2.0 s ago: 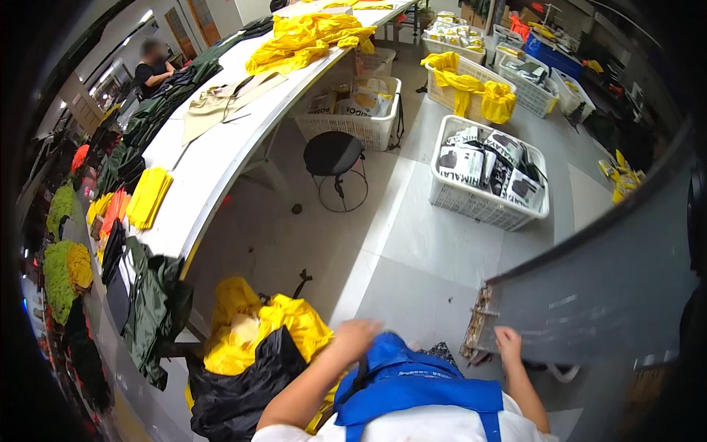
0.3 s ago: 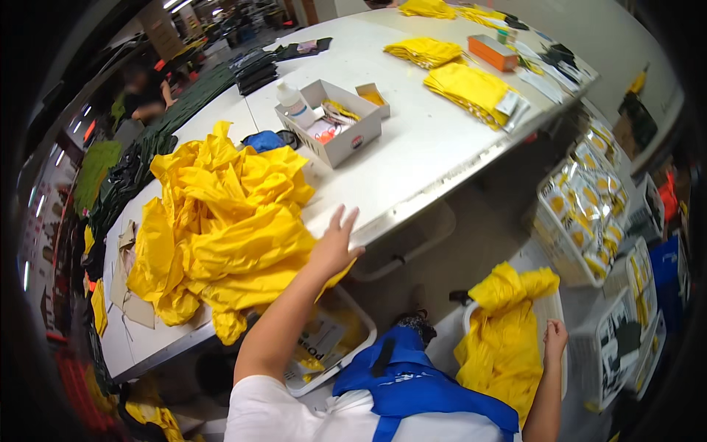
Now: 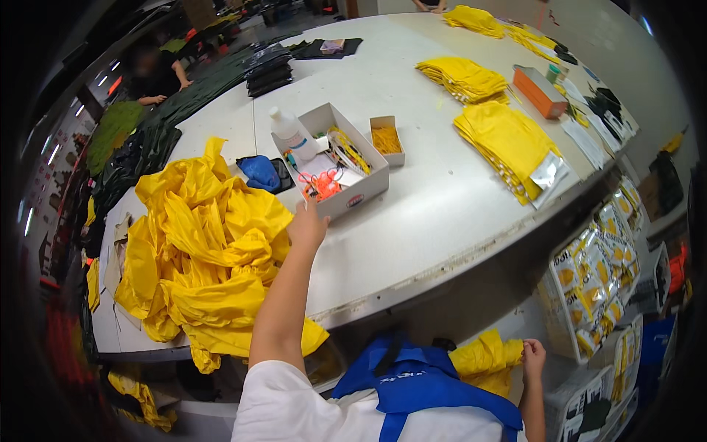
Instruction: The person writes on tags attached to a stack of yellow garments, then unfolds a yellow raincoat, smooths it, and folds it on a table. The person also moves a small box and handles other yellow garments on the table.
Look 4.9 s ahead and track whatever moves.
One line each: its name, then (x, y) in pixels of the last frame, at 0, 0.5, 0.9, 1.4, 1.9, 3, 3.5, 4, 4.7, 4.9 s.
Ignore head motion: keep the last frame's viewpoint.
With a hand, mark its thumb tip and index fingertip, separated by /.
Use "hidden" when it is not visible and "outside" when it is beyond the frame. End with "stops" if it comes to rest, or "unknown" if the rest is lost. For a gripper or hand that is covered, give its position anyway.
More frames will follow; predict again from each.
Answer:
beige apron: (119, 260) (119, 260) (119, 260) (119, 260) (119, 260) (106, 271) (127, 267) (149, 263) (122, 285) (122, 285)
left hand: (326, 219)/(312, 198) (358, 252)/(342, 226) (372, 433)/(359, 432) outside outside (113, 368)/(113, 360) (104, 331)/(102, 316) (96, 309)/(91, 304) (97, 290)/(97, 289) (89, 296)/(90, 295)
right hand: (526, 343)/(524, 343) (438, 256)/(431, 249) (355, 343)/(349, 340) (255, 428)/(254, 422) (156, 343)/(152, 335) (76, 247)/(78, 243) unknown

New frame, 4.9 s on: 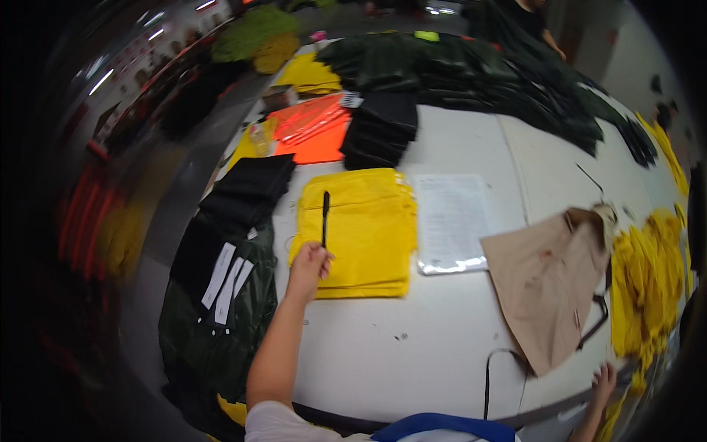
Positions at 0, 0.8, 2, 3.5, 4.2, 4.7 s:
left hand: (321, 250)/(324, 247) outside unknown

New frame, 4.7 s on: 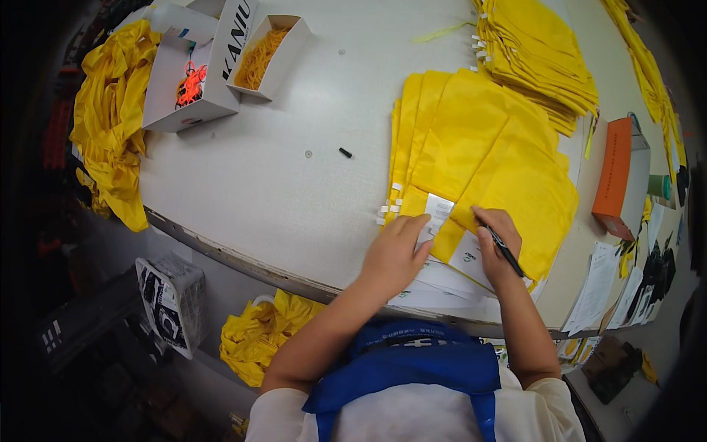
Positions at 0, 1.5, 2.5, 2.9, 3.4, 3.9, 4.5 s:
black marker pen: (500, 246) (453, 225) (453, 196) (445, 198) (449, 200) (451, 199) (449, 206)
left hand: (427, 244)/(428, 220) (402, 212)/(399, 211) (394, 195)/(396, 183) (395, 190)/(393, 188) (397, 187)/(395, 187) (393, 187)/(392, 180) (393, 196)/(390, 186)
right hand: (473, 232)/(478, 212) (423, 221)/(432, 215) (422, 191)/(428, 187) (416, 194)/(422, 191) (422, 189)/(425, 174) (419, 195)/(421, 189) (428, 198)/(424, 176)

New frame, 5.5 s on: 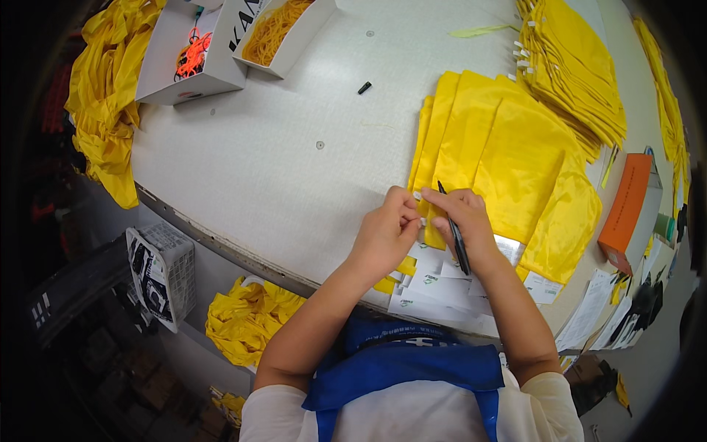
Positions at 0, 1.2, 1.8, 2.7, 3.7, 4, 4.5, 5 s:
black marker pen: (454, 230) (487, 228) (444, 233) (464, 227) (455, 248) (446, 251) (457, 242) (447, 264)
stack of flat yellow fabric pieces with white labels: (499, 180) (498, 185) (494, 188) (495, 189) (493, 192) stops
left hand: (415, 222)/(409, 207) (393, 222)/(401, 205) (396, 219)/(396, 219) (403, 211)/(402, 210) (402, 239)/(400, 239) (399, 237)/(400, 239) (401, 240)/(401, 235) (401, 251)/(399, 249)
right hand: (433, 220)/(431, 199) (473, 216)/(470, 196) (413, 230)/(422, 222) (432, 216)/(431, 202) (426, 246)/(431, 238) (421, 248)/(428, 243) (436, 240)/(433, 218) (425, 261)/(429, 258)

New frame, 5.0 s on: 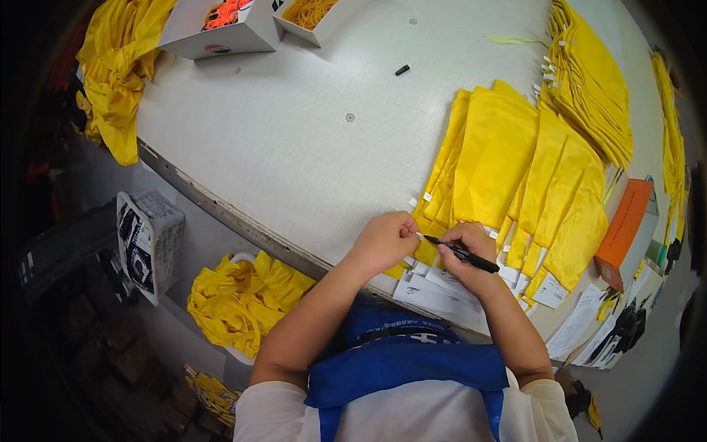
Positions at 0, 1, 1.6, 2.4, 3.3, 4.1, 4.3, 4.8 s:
black marker pen: (462, 253) (445, 253) (449, 245) (446, 243) (441, 258) (444, 247) (446, 248) (461, 266)
left hand: (415, 237)/(412, 234) (400, 232)/(398, 230) (410, 237)/(411, 235) (405, 223)/(406, 223) (406, 261)/(403, 238) (446, 291)/(445, 266) (434, 296)/(440, 269) (411, 258)/(409, 241)
right hand: (441, 247)/(446, 244) (425, 248)/(429, 242) (425, 242)/(428, 214) (428, 240)/(433, 235) (421, 260)/(423, 230) (426, 247)/(425, 224) (427, 255)/(423, 231) (437, 266)/(436, 249)

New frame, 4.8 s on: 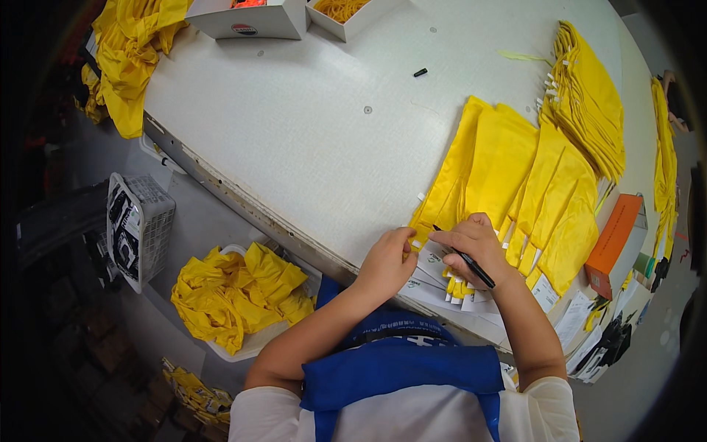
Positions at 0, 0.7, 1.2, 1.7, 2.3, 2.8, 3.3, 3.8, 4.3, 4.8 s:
black marker pen: (465, 257) (450, 261) (459, 255) (443, 259) (438, 259) (453, 249) (443, 253) (441, 250) (461, 246) (448, 243)
left hand: (413, 252)/(412, 235) (410, 243)/(408, 243) (406, 251)/(405, 235) (401, 241)/(399, 234) (398, 236)/(399, 234) (397, 236)/(398, 223) (400, 233)/(399, 229) (401, 230)/(399, 227) (407, 232)/(410, 219) (409, 230)/(409, 221)
right hand: (441, 258)/(441, 240) (432, 260)/(436, 253) (433, 255)/(434, 235) (424, 258)/(430, 251) (419, 257)/(424, 248) (426, 244)/(428, 229) (424, 250)/(428, 243) (420, 247)/(424, 233) (441, 236)/(437, 224) (434, 241)/(436, 234)

